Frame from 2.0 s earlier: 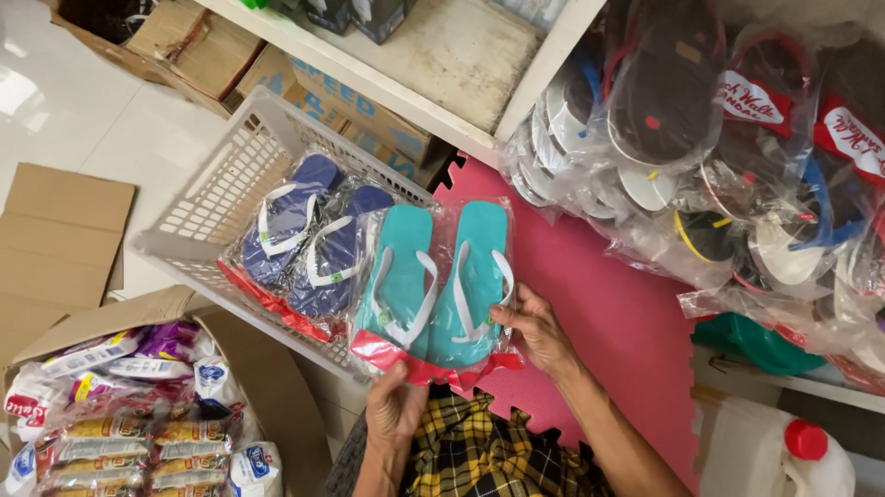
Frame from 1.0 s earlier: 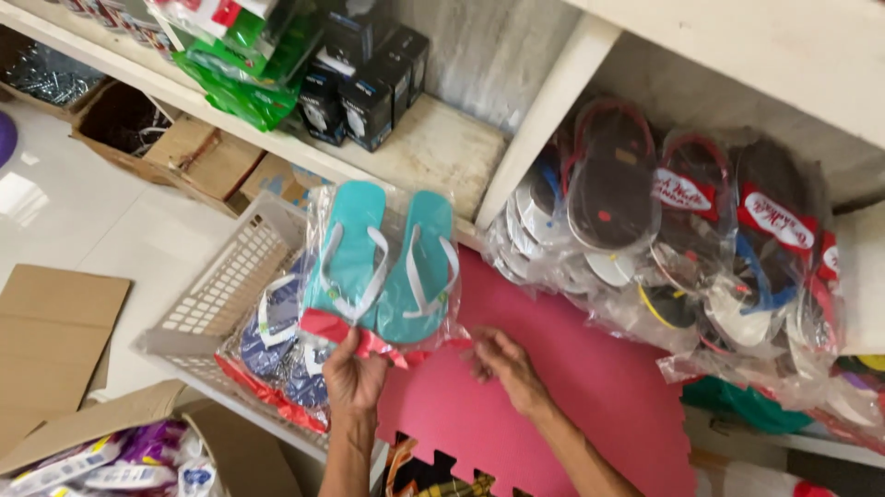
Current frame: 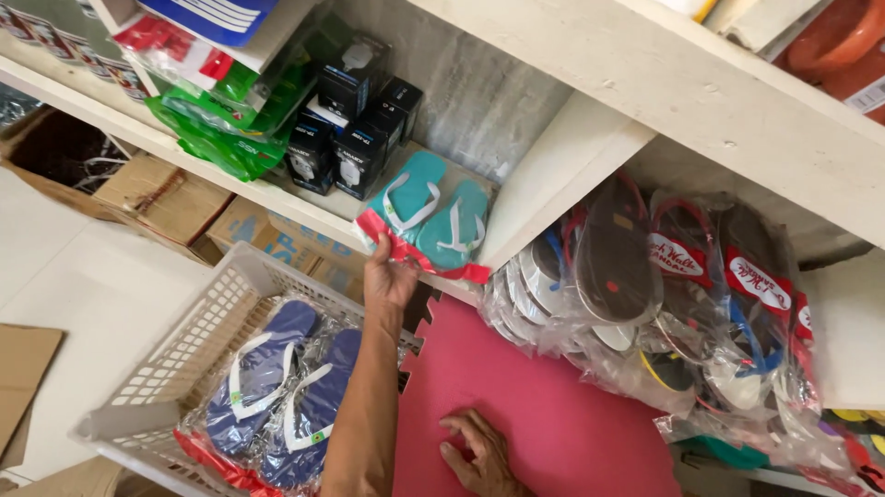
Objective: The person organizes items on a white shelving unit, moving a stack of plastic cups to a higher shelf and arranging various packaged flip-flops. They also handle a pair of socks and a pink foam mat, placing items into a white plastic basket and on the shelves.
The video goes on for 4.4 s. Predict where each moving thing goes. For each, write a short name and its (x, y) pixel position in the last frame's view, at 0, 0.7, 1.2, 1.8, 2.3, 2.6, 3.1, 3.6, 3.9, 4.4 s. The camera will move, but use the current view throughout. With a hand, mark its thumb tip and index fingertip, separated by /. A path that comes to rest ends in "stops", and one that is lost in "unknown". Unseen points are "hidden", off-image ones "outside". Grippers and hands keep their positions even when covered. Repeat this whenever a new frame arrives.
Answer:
bagged turquoise flip-flops: (430, 217) (429, 219) (432, 215) (432, 215) (432, 215) (432, 215) (429, 209) (435, 199) stops
left hand: (382, 232)/(395, 219) (414, 264)/(396, 265) (417, 278)/(403, 278) (434, 394)/(424, 383) (418, 331)/(406, 316) (413, 275)/(394, 253) (421, 269)/(399, 243) (423, 268)/(407, 238) (425, 258)/(413, 231) (451, 270)/(446, 254)
right hand: (444, 445)/(444, 424) (444, 442)/(444, 420) (443, 434)/(443, 416) (443, 404)/(441, 383) (428, 403)/(427, 390) (423, 403)/(422, 382) (421, 401)/(419, 379) (416, 401)/(415, 380) stops

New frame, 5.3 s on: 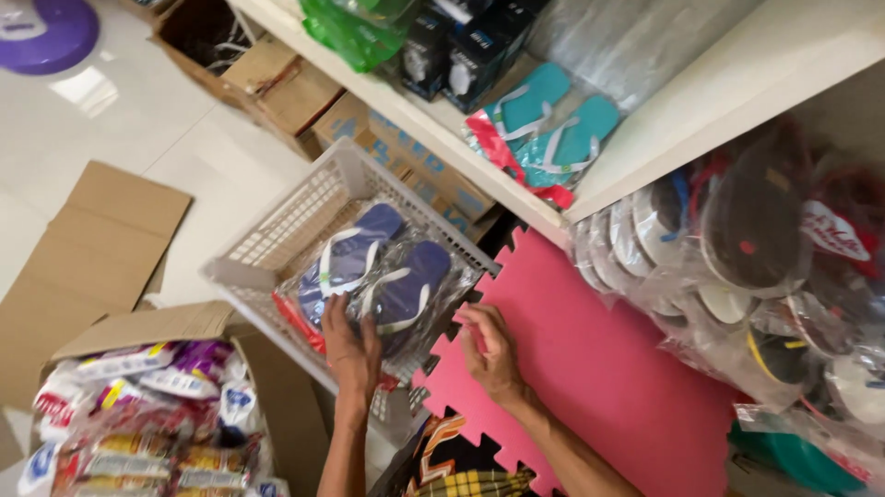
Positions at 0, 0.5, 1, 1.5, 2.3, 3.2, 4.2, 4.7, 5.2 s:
bagged navy flip-flops with white straps: (373, 280) (373, 280) (365, 287) (367, 292) (367, 281) (434, 321) (483, 368) (481, 375) (473, 360)
left hand: (370, 314)/(346, 290) (313, 268)/(291, 257) (311, 250)/(299, 258) (349, 288)/(341, 265) (326, 319)/(315, 282) (424, 374)/(409, 326) (391, 373)/(403, 357) (401, 368)/(415, 357) (380, 371)/(409, 357)
right hand: (463, 328)/(460, 313) (421, 334)/(419, 311) (424, 318)/(441, 283) (427, 317)/(443, 283) (459, 321)/(432, 283) (493, 359)/(487, 323) (566, 321)/(559, 322) (549, 313)/(546, 311) (593, 335)/(562, 316)

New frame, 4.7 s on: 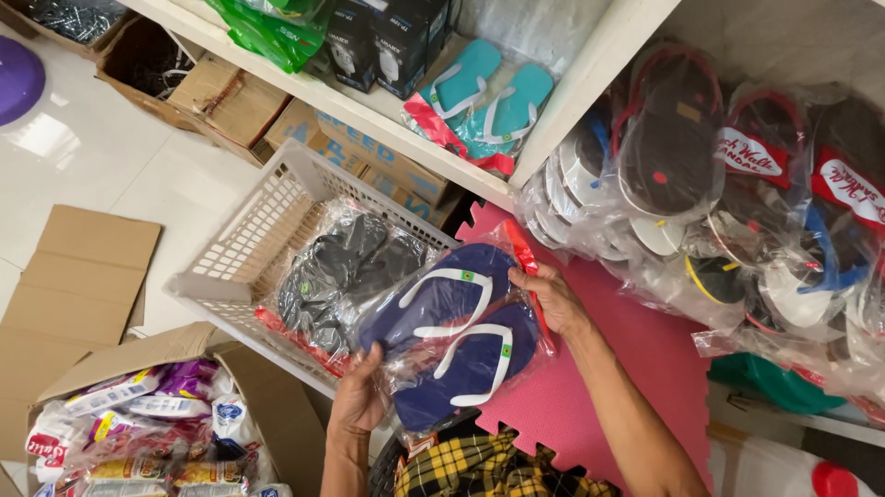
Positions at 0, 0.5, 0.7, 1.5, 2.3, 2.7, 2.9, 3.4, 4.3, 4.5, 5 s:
bagged navy flip-flops with white straps: (452, 335) (442, 323) (440, 316) (430, 288) (399, 282) (405, 273) (408, 265) (397, 259) (405, 226) (428, 219) (489, 299)
left hand: (379, 345)/(393, 334) (360, 351)/(386, 333) (361, 348)/(382, 328) (385, 351)/(381, 332) (377, 354)/(375, 330) (384, 346)/(375, 324) (388, 341)/(372, 319) (385, 335)/(379, 315) (400, 320)/(377, 281) (418, 304)/(410, 273) (469, 368)/(481, 350)
right hand: (514, 271)/(511, 271) (556, 284)/(528, 273) (556, 299)/(518, 291) (469, 320)/(469, 288) (449, 341)/(447, 313) (460, 326)/(457, 289) (465, 321)/(464, 286) (455, 330)/(458, 268) (459, 303)/(461, 250) (476, 293)/(478, 247) (553, 311)/(538, 278)

